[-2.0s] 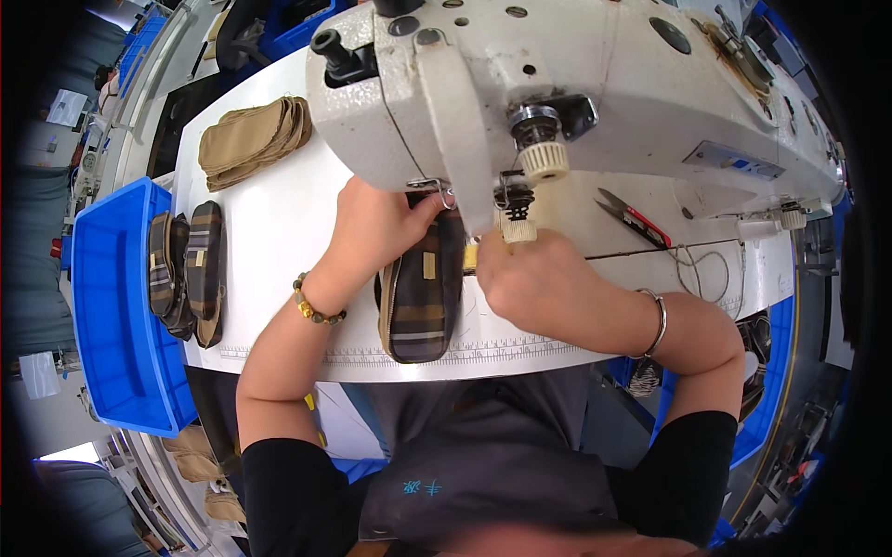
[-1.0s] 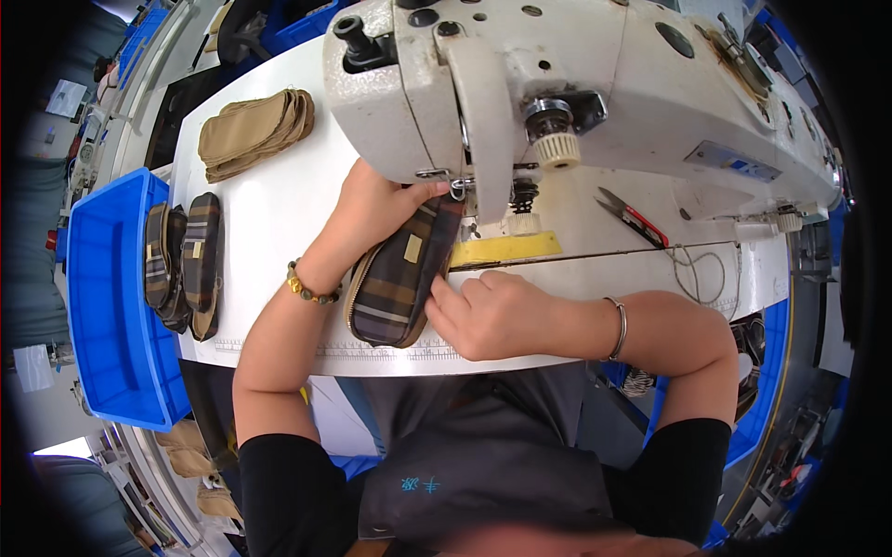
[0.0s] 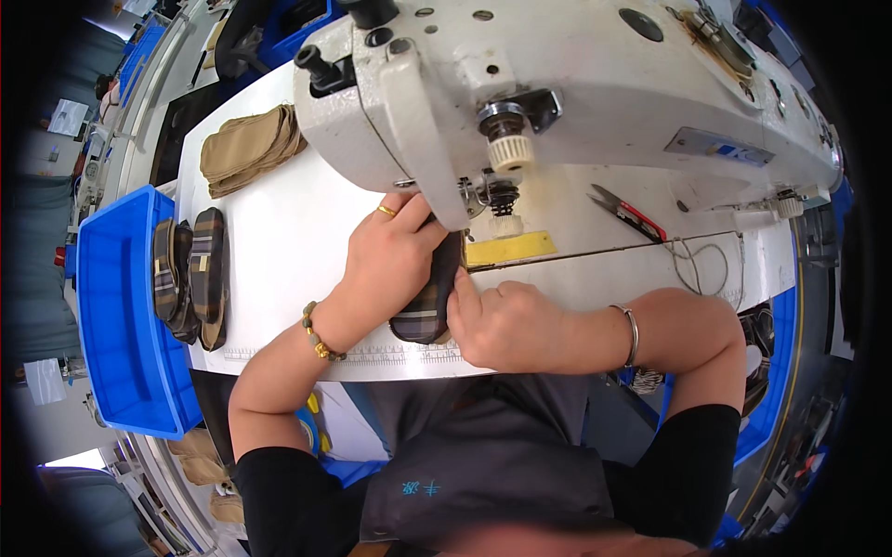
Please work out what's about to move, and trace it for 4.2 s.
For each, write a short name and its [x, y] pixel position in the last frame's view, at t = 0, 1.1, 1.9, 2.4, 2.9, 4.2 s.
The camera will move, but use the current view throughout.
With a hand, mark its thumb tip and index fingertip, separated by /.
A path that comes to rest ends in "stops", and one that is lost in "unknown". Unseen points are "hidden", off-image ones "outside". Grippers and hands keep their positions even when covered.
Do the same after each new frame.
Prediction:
dark plaid zippered pouch with tan lining: [428, 272] [426, 244] [422, 213] [419, 203] [433, 203] [427, 216]
left hand: [422, 242]/[447, 217] [441, 318]/[461, 272] [438, 256]/[453, 223] [447, 261]/[456, 240] [440, 232]/[453, 208] [439, 233]/[435, 208]
right hand: [474, 323]/[468, 291] [478, 334]/[488, 327] [476, 286]/[475, 266] [481, 297]/[469, 274] [478, 266]/[475, 247] [474, 215]/[474, 213]

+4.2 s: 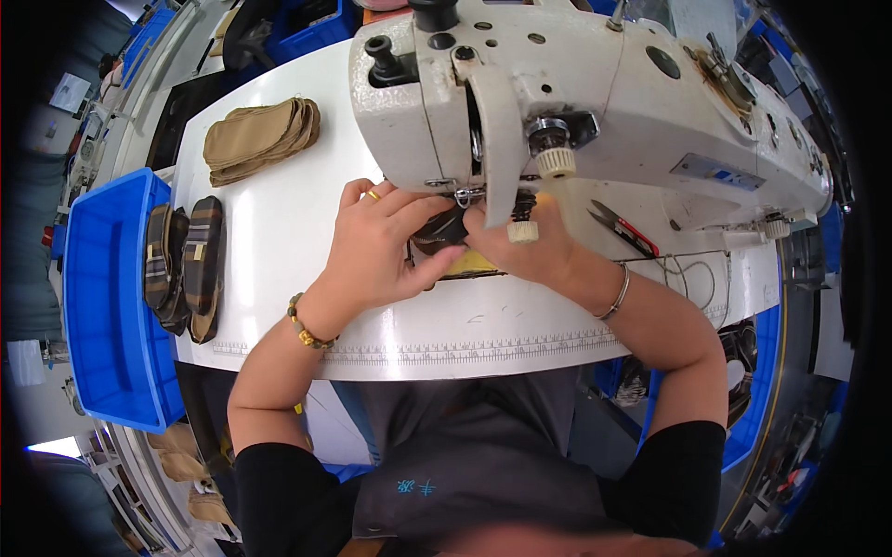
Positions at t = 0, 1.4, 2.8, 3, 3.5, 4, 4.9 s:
dark plaid zippered pouch with tan lining: [432, 220] [434, 223] [426, 203] [426, 201] [429, 203] [428, 206] [378, 182]
left hand: [444, 237]/[443, 212] [443, 233]/[449, 218] [444, 219]/[443, 184] [445, 220]/[446, 188] [450, 224]/[448, 198] [452, 221]/[451, 202] [444, 211]/[444, 171]
right hand: [476, 222]/[476, 220] [489, 277]/[472, 246] [487, 252]/[467, 222] [484, 244]/[475, 228] [480, 234]/[480, 226] [486, 242]/[474, 223] [485, 261]/[485, 256]

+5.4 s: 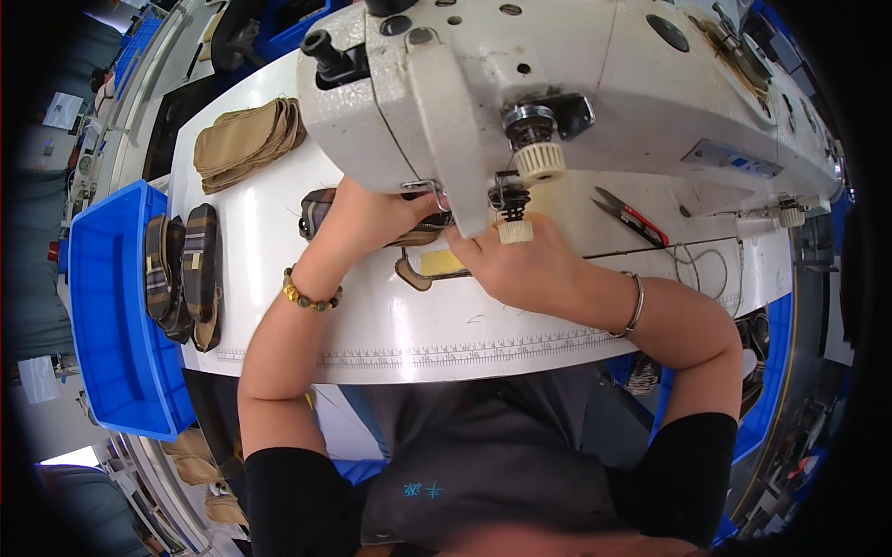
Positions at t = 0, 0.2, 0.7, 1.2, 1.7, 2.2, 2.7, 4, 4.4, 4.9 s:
dark plaid zippered pouch with tan lining: [374, 216] [376, 214] [380, 209] [377, 217] [376, 248] [378, 246] [377, 249] [397, 254] [417, 284] [403, 283]
left hand: [441, 205]/[435, 170] [444, 206]/[438, 173] [444, 238]/[439, 193] [419, 232]/[440, 213] [440, 244]/[443, 218] [426, 239]/[452, 219] [434, 239]/[458, 218] [429, 227]/[444, 213] [427, 239]/[449, 210] [419, 236]/[448, 211]
right hand: [479, 257]/[453, 228] [481, 258]/[453, 227] [477, 241]/[476, 233] [468, 237]/[461, 231] [474, 263]/[464, 255] [473, 279]/[473, 266] [471, 279]/[474, 269] [477, 259]/[457, 228] [474, 243]/[461, 222] [475, 272]/[470, 255]

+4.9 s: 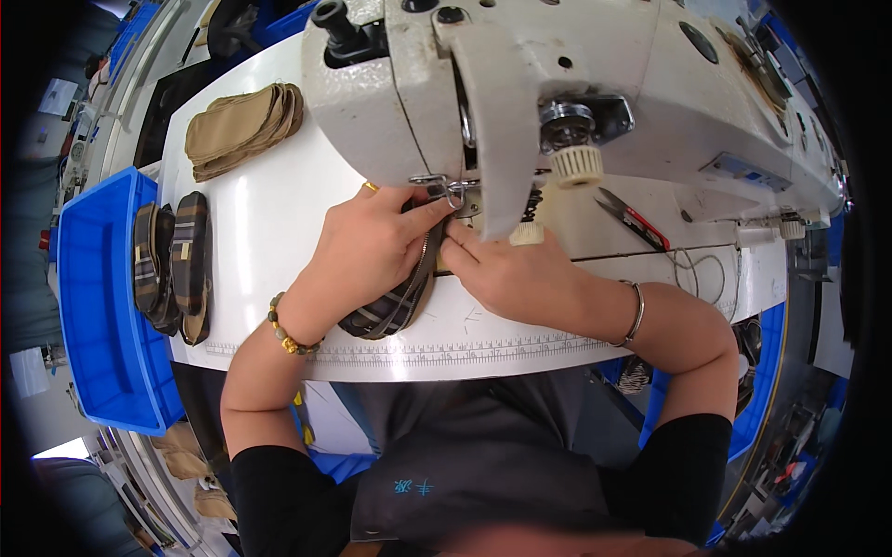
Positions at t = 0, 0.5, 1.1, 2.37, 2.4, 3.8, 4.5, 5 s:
dark plaid zippered pouch with tan lining: [399, 278] [401, 281] [414, 278] [435, 276] [433, 275] [433, 264] [434, 252] [427, 240]
left hand: [416, 230]/[447, 206] [422, 240]/[451, 206] [424, 231]/[436, 205] [402, 251]/[389, 254] [392, 249]/[377, 256] [431, 293]/[447, 267] [438, 274]/[463, 246] [437, 268]/[453, 241]
right hand: [473, 269]/[468, 251] [472, 265]/[464, 247] [476, 259]/[463, 230] [478, 244]/[479, 240] [477, 240]/[479, 238] [477, 337]/[484, 326] [476, 320]/[480, 298] [472, 307]/[479, 292]

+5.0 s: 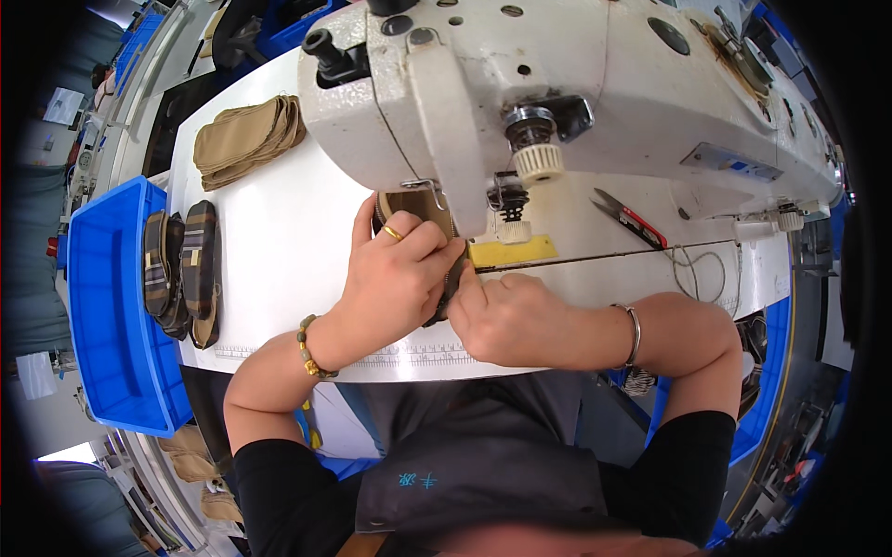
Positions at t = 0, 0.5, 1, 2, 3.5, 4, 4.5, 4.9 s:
dark plaid zippered pouch with tan lining: [428, 244] [427, 230] [420, 220] [416, 212] [379, 196] [377, 196] [367, 197] [363, 203]
left hand: [438, 271]/[453, 245] [437, 255]/[456, 237] [430, 283]/[457, 239] [443, 281]/[455, 266] [418, 227]/[446, 216] [417, 234]/[444, 218] [428, 236]/[441, 216] [430, 236]/[443, 216]
right hand: [473, 309]/[479, 294] [476, 295]/[476, 275] [471, 293]/[476, 277] [477, 322]/[472, 292] unknown

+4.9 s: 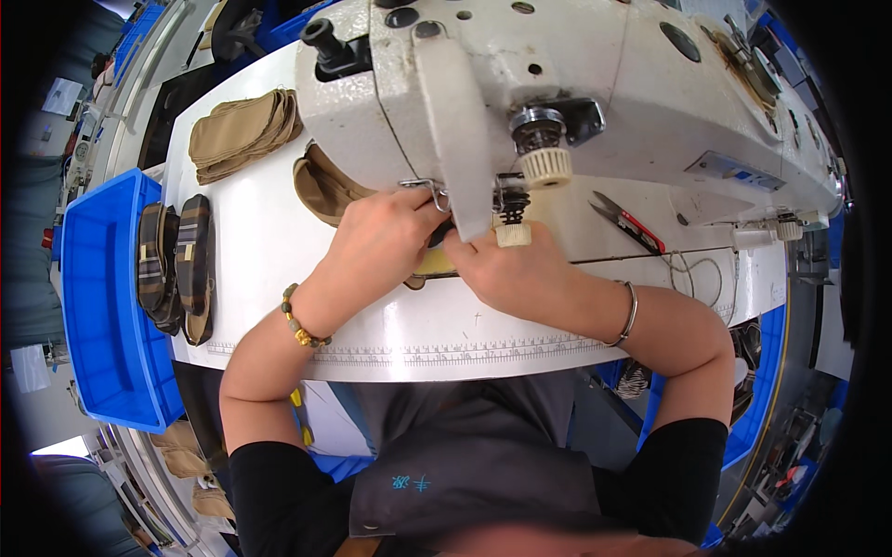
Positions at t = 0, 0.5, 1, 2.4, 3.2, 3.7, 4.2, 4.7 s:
dark plaid zippered pouch with tan lining: [360, 201] [391, 187] [376, 167] [369, 177] [363, 196] [360, 194] [357, 200] [349, 188]
left hand: [427, 235]/[440, 215] [406, 222]/[419, 205] [409, 220]/[430, 203] [422, 228]/[436, 215] [423, 225]/[430, 207] [419, 235]/[440, 213] [429, 230]/[445, 210] [422, 216]/[432, 197]
right hand: [475, 259]/[459, 236] [472, 227]/[472, 213] [465, 209]/[467, 207] [501, 235]/[481, 212] [483, 250]/[471, 231] [482, 247]/[494, 243] [474, 242]/[475, 234] [491, 244]/[482, 229]

